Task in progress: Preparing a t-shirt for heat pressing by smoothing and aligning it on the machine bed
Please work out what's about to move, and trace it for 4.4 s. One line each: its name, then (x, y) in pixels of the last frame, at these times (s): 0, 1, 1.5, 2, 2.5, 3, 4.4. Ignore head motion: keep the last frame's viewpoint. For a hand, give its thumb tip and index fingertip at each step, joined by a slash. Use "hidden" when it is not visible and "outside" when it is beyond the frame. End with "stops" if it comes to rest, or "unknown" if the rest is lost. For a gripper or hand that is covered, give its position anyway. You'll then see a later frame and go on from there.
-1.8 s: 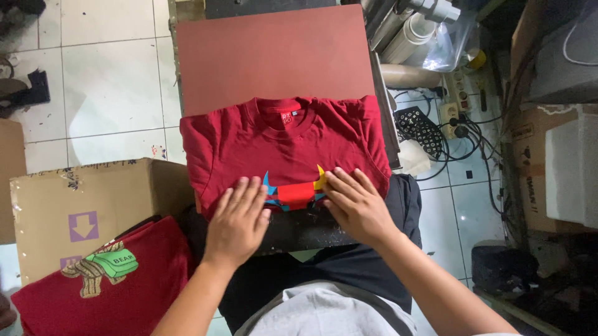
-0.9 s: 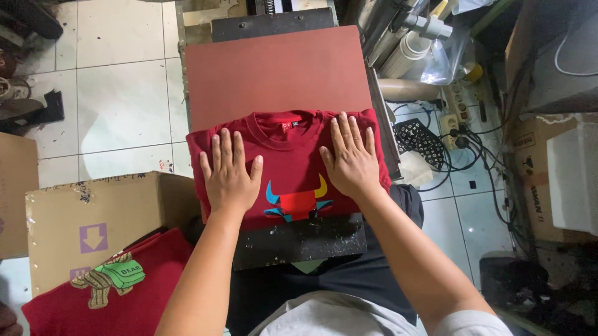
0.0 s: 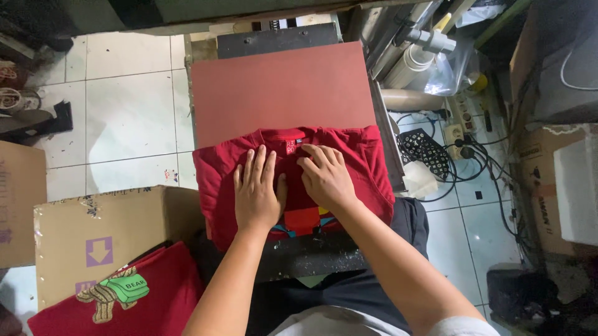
left hand: (284, 177)/(274, 153) (284, 176)/(273, 154) (264, 208)/(249, 181) (258, 199)/(243, 176) (226, 204)/(205, 187) (238, 160)/(230, 143) (220, 224)/(215, 229)
right hand: (307, 171)/(299, 161) (306, 177)/(287, 152) (346, 194)/(345, 173) (346, 178)/(348, 163) (370, 185)/(379, 180) (345, 146)/(345, 137) (380, 201)/(388, 206)

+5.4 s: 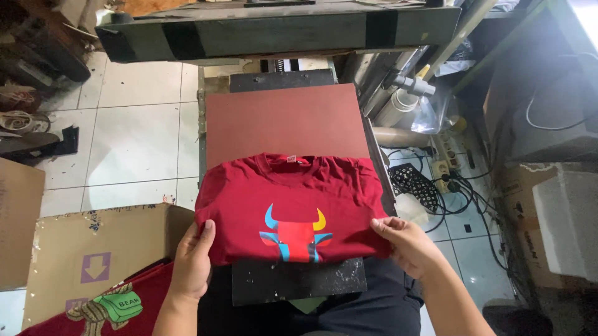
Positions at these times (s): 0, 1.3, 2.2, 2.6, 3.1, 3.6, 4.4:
red t-shirt with bull print: (292, 210) (290, 154) (296, 176) (296, 178) (295, 172) stops
left hand: (210, 223)/(217, 210) (252, 183)/(244, 178) (223, 226)/(211, 248) (225, 239)/(211, 259) (239, 227)/(215, 215) (266, 216)/(254, 189) (296, 214)/(294, 194)
right hand: (374, 223)/(374, 224) (349, 180)/(356, 168) (370, 218)/(386, 224) (373, 227)/(393, 230) (360, 220)/(371, 205) (336, 199)/(347, 174) (306, 170)/(317, 145)

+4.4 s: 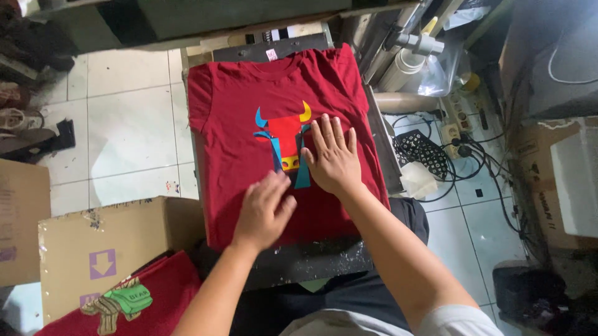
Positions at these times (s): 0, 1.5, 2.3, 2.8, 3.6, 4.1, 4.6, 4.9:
red t-shirt with bull print: (287, 154) (281, 121) (283, 113) (278, 116) hidden hidden hidden hidden
sliding heat press bed with reddish pad: (286, 149) (281, 119) (285, 119) (280, 119) hidden hidden hidden hidden
heat press lid with cloth-wrapped handle: (243, 17) (243, 17) (243, 17) (243, 17) (243, 17) outside outside outside
left hand: (295, 200)/(291, 180) (252, 189)/(245, 164) (290, 169)/(281, 140) (269, 181)/(254, 151) unknown
right hand: (302, 152)/(313, 124) (346, 170)/(344, 148) (287, 170)/(287, 138) (316, 168)/(321, 137) unknown

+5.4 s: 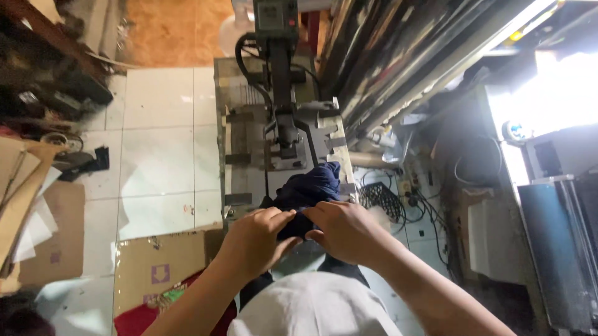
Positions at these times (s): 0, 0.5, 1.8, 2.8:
left hand: (297, 243)/(292, 211) (283, 236)/(284, 233) stops
right hand: (308, 235)/(303, 209) (302, 237)/(303, 232) stops

